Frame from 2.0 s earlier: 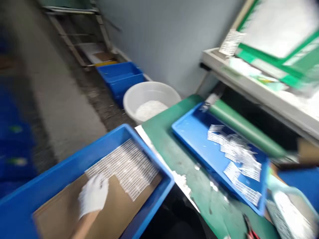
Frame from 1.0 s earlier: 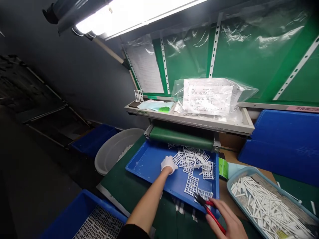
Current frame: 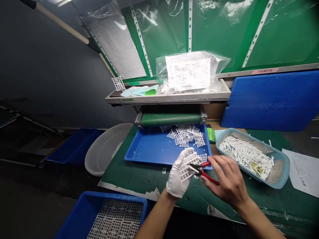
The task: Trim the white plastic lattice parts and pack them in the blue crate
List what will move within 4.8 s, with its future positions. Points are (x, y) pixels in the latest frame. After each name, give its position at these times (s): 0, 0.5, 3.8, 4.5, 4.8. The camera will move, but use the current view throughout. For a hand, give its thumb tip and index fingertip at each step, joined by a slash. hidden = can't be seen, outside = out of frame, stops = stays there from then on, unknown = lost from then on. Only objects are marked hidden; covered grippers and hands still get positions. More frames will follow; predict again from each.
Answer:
red-handled cutting pliers: (201, 170) (237, 161) hidden hidden (183, 167)
white plastic lattice part: (189, 167) (223, 161) hidden hidden hidden
white plastic lattice part: hidden hidden (167, 136) (163, 152) (165, 165)
left hand: (186, 155)/(193, 150) (228, 150)/(232, 147) (146, 163)/(147, 160) (156, 157)/(159, 156) (162, 170)/(163, 169)
right hand: (204, 176)/(209, 158) (235, 164)/(240, 153) unknown

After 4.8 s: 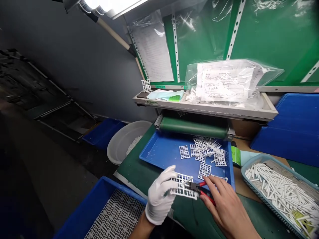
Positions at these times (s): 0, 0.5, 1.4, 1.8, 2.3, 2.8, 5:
red-handled cutting pliers: (200, 189) (198, 199) (266, 189) (277, 196) (292, 200) (298, 204) hidden
white plastic lattice part: (184, 186) (186, 191) (257, 192) (267, 191) (284, 198) (287, 193) outside
left hand: (178, 187)/(180, 187) (194, 209)/(177, 169) (263, 177)/(271, 183) (275, 174)/(275, 177) (282, 183)/(294, 200) (296, 178)/(300, 188) outside
right hand: (201, 197)/(203, 178) (198, 204)/(201, 188) (262, 196)/(270, 177) (275, 202)/(280, 192) (290, 205)/(293, 192) (300, 207)/(298, 204) unknown

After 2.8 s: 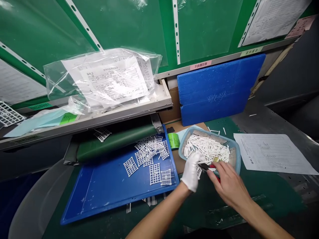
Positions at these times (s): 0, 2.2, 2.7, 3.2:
white plastic lattice part: (198, 170) outside hidden hidden
white plastic lattice part: hidden hidden (118, 183) (127, 177)
left hand: (200, 153)/(205, 158) outside (89, 196)/(86, 195) (117, 190)/(121, 196)

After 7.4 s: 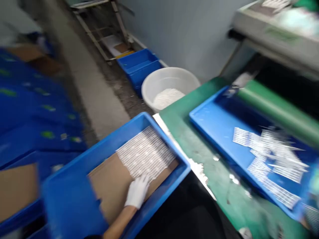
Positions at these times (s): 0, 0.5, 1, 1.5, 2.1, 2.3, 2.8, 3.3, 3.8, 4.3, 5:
red-handled cutting pliers: hidden hidden hidden (318, 216) outside outside outside outside outside outside outside
white plastic lattice part: (242, 137) (242, 137) (269, 155) outside outside outside outside outside outside outside outside
left hand: (146, 183)/(149, 178) (242, 143)/(239, 138) (293, 162)/(285, 158) outside outside outside outside outside outside outside outside

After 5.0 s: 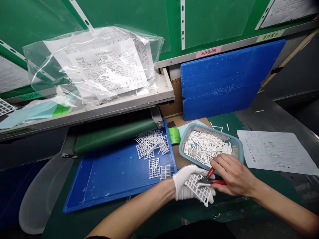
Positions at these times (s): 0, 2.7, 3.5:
red-handled cutting pliers: (210, 179) (265, 224) (256, 226)
white plastic lattice part: (198, 188) hidden (173, 236)
right hand: (211, 186)/(211, 165) outside (246, 217)/(243, 209)

